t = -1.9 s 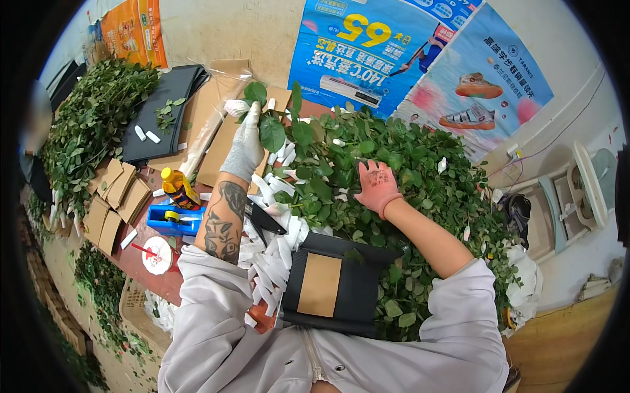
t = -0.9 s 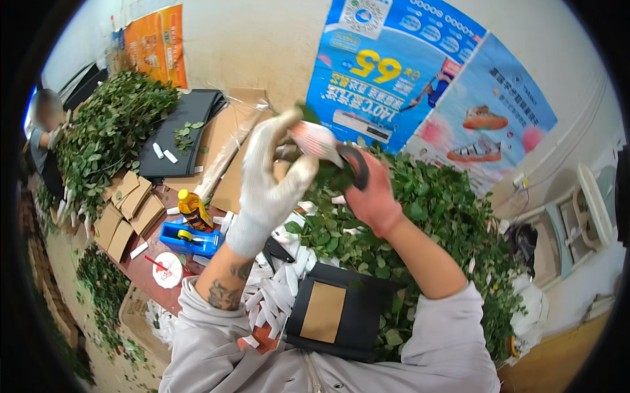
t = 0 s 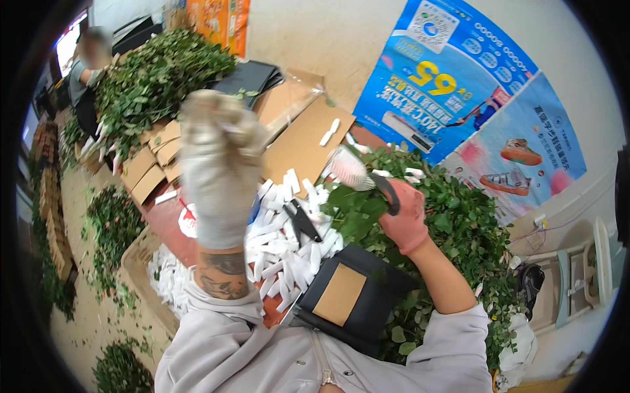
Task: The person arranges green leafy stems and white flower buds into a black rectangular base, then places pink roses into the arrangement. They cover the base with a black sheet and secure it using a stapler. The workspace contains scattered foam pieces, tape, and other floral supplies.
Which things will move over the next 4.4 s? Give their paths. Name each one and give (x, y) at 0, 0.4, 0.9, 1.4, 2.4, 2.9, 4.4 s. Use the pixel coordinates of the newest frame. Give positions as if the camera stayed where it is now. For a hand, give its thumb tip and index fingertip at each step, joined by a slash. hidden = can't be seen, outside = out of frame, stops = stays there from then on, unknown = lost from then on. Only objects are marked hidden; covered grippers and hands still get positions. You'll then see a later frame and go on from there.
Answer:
pink rose in white net sleeve: (356, 187) (344, 209) (323, 233) (564, 176) outside hidden hidden
left hand: (191, 112)/(213, 96) (297, 212)/(303, 160) (280, 257)/(290, 248) (194, 293)/(192, 268) (342, 314)/(363, 306) (331, 326)/(331, 320) (344, 327)/(344, 319)
right hand: (370, 203)/(374, 181) (363, 222)/(361, 202) (360, 233)/(352, 211) (562, 182)/(568, 160) outside (465, 355)/(460, 339) (425, 186)/(430, 171)

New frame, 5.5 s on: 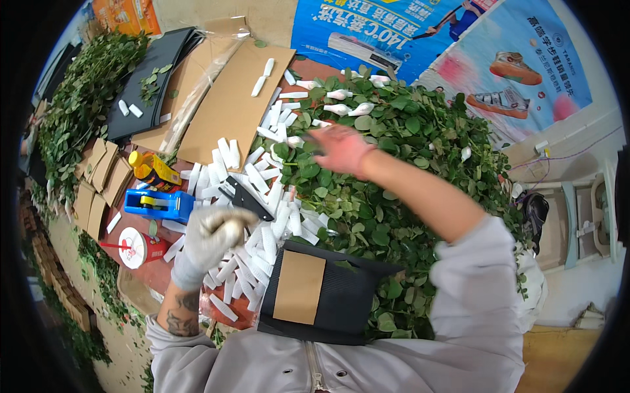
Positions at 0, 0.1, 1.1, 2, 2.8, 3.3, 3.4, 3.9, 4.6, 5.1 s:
large bunch of leafy sleeved roses: (409, 165) (409, 165) (409, 165) (396, 157) (522, 103) (496, 106) (492, 106) (496, 123) (523, 72) (530, 106)
leafy rose stem with sleeved bud: (330, 149) (336, 150) (592, 145) hidden hidden hidden hidden hidden hidden hidden
left hand: (244, 222)/(256, 222) (246, 193)/(259, 197) (349, 163)/(356, 142) (319, 149)/(321, 144) (421, 101)/(428, 53) (461, 130)/(470, 115) (459, 124)/(466, 110) (399, 76)/(403, 68) (344, 147)/(344, 138) (310, 162)/(315, 152)
right hand: (324, 159)/(324, 141) (310, 159)/(313, 145) (605, 139)/(607, 130) (381, 181)/(379, 147) (517, 129)/(532, 101) (493, 148)/(502, 110) (494, 150)/(496, 115) (498, 173)/(513, 133) (555, 29)/(558, 27) (517, 56)/(528, 36)

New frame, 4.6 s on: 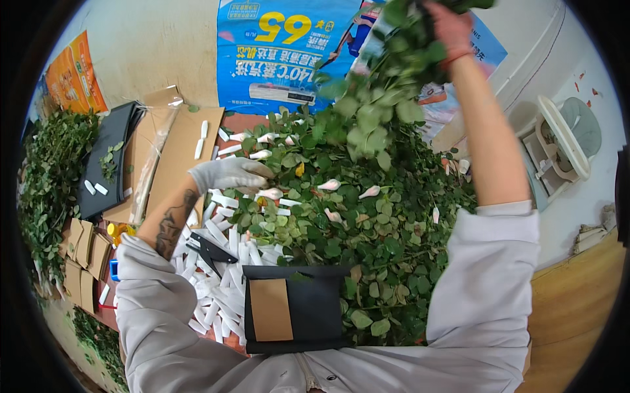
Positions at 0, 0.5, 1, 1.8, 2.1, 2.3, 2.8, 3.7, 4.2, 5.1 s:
large bunch of leafy sleeved roses: (404, 59) (414, 85) (332, 191) hidden hidden hidden hidden hidden hidden hidden
small bouquet of net-sleeved pink roses: hidden hidden hidden (309, 178) (411, 98) (480, 76) (317, 150) (473, 107) (453, 123) (385, 131)
left hand: (266, 184)/(269, 176) (245, 205)/(250, 195) (249, 195)/(252, 196) (296, 178)/(287, 175) (290, 162)/(290, 158) (290, 192)/(286, 179) (294, 121)/(309, 138) (306, 211)/(297, 201) (292, 166)/(286, 163) (278, 148)/(270, 147)
right hand: (425, 4)/outside (390, 49)/(398, 25) (314, 230)/(311, 197) (314, 188)/(309, 170) (417, 102)/(415, 91) (483, 64)/(475, 57) (332, 159)/(323, 142) (471, 117)/(476, 95) (458, 132)/(455, 109) (398, 138)/(389, 113)

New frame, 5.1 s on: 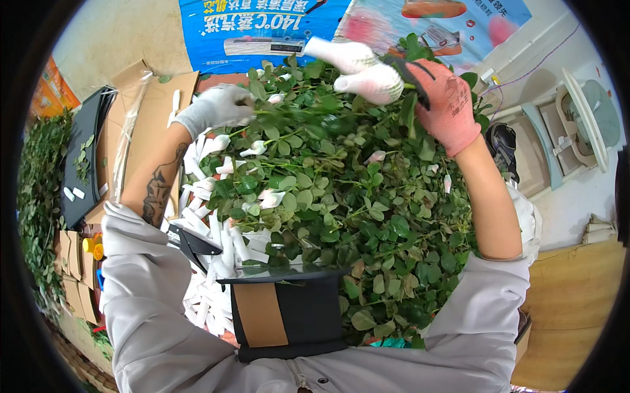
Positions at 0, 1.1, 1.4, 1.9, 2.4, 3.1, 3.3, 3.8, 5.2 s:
small bouquet of net-sleeved pink roses: (394, 86) (492, 85) (502, 88) (491, 88) (479, 87) (467, 92) (462, 94) (460, 102) (486, 113)
leafy rose stems with white sleeves: hidden hidden hidden hidden hidden hidden hidden (305, 160) (195, 89)
left hand: (253, 114)/(244, 112) (282, 152)/(287, 128) (266, 133)/(287, 119) (263, 141)/(272, 127) (250, 89)/(255, 80) (274, 188)/(265, 158) (269, 182)/(262, 155) (275, 187)/(273, 157) (161, 125)/(170, 96)
right hand: (411, 96)/(400, 63) (490, 100)/(495, 75) (505, 103)/(509, 82) (490, 104)/(494, 79) (479, 108)/(484, 82) (468, 113)/(472, 85) (466, 114)/(469, 86) (463, 122)/(466, 94) (495, 132)/(496, 101)

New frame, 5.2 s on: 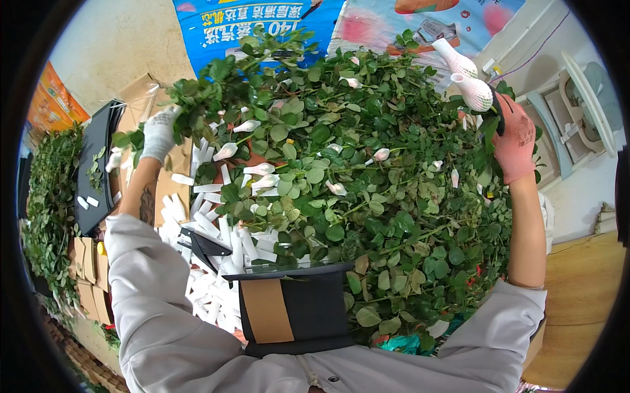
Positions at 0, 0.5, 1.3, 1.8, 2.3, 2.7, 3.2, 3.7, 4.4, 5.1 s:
small bouquet of net-sleeved pink roses: (484, 103) (480, 77) (393, 76) (424, 70) (435, 70) (402, 69) (373, 45) (239, 103) (489, 10) outside
leafy rose stems with white sleeves: (202, 98) (329, 196) hidden hidden hidden hidden hidden hidden hidden hidden
leafy rose stem with sleeved bud: hidden hidden (301, 112) (273, 96) hidden hidden hidden hidden hidden hidden
left hand: (172, 134)/(179, 106) (280, 228)/(287, 204) (284, 139)/(275, 119) (248, 111)/(249, 105) (195, 160)/(196, 152) (235, 186)/(236, 177) (202, 112)/(205, 120) (170, 93)/(203, 95) (244, 160)/(248, 148) (279, 190)/(285, 168)
right hand: (495, 122)/(492, 90) (500, 103)/(491, 66) (421, 95)/(404, 60) (441, 90)/(433, 54) (451, 93)/(445, 59) (418, 92)/(407, 55) (385, 66)/(365, 30) (246, 110)/(234, 87) outside outside

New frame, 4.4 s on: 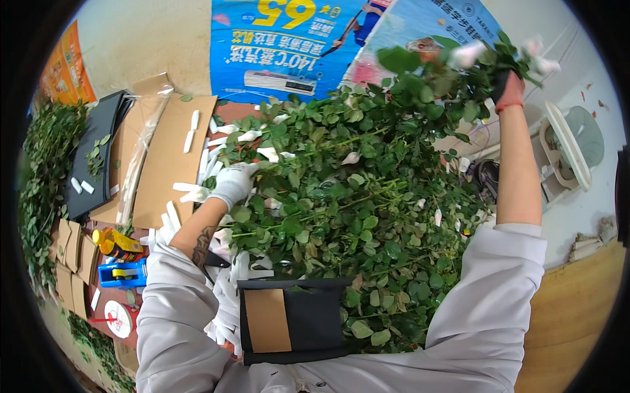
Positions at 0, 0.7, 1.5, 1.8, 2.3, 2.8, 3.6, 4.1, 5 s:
small bouquet of net-sleeved pink roses: (487, 74) (474, 36) (553, 175) (554, 181) (555, 185) (541, 189) (348, 137) (539, 97) (567, 214)
left hand: (255, 179)/(260, 169) (282, 212)/(289, 194) (266, 188)/(276, 178) (306, 194)/(304, 182) (296, 182)/(290, 175) (282, 189)/(269, 186) (304, 135)/(318, 134) (304, 215)/(312, 185) (374, 131)/(379, 118)
right hand: (495, 60)/(492, 61) (482, 25)/(479, 13) (572, 170)/(571, 158) (568, 175)/(567, 160) (560, 185)/(571, 174) (559, 193)/(561, 182) (352, 146)/(346, 108) (546, 89)/(536, 80) (607, 220)/(608, 196)

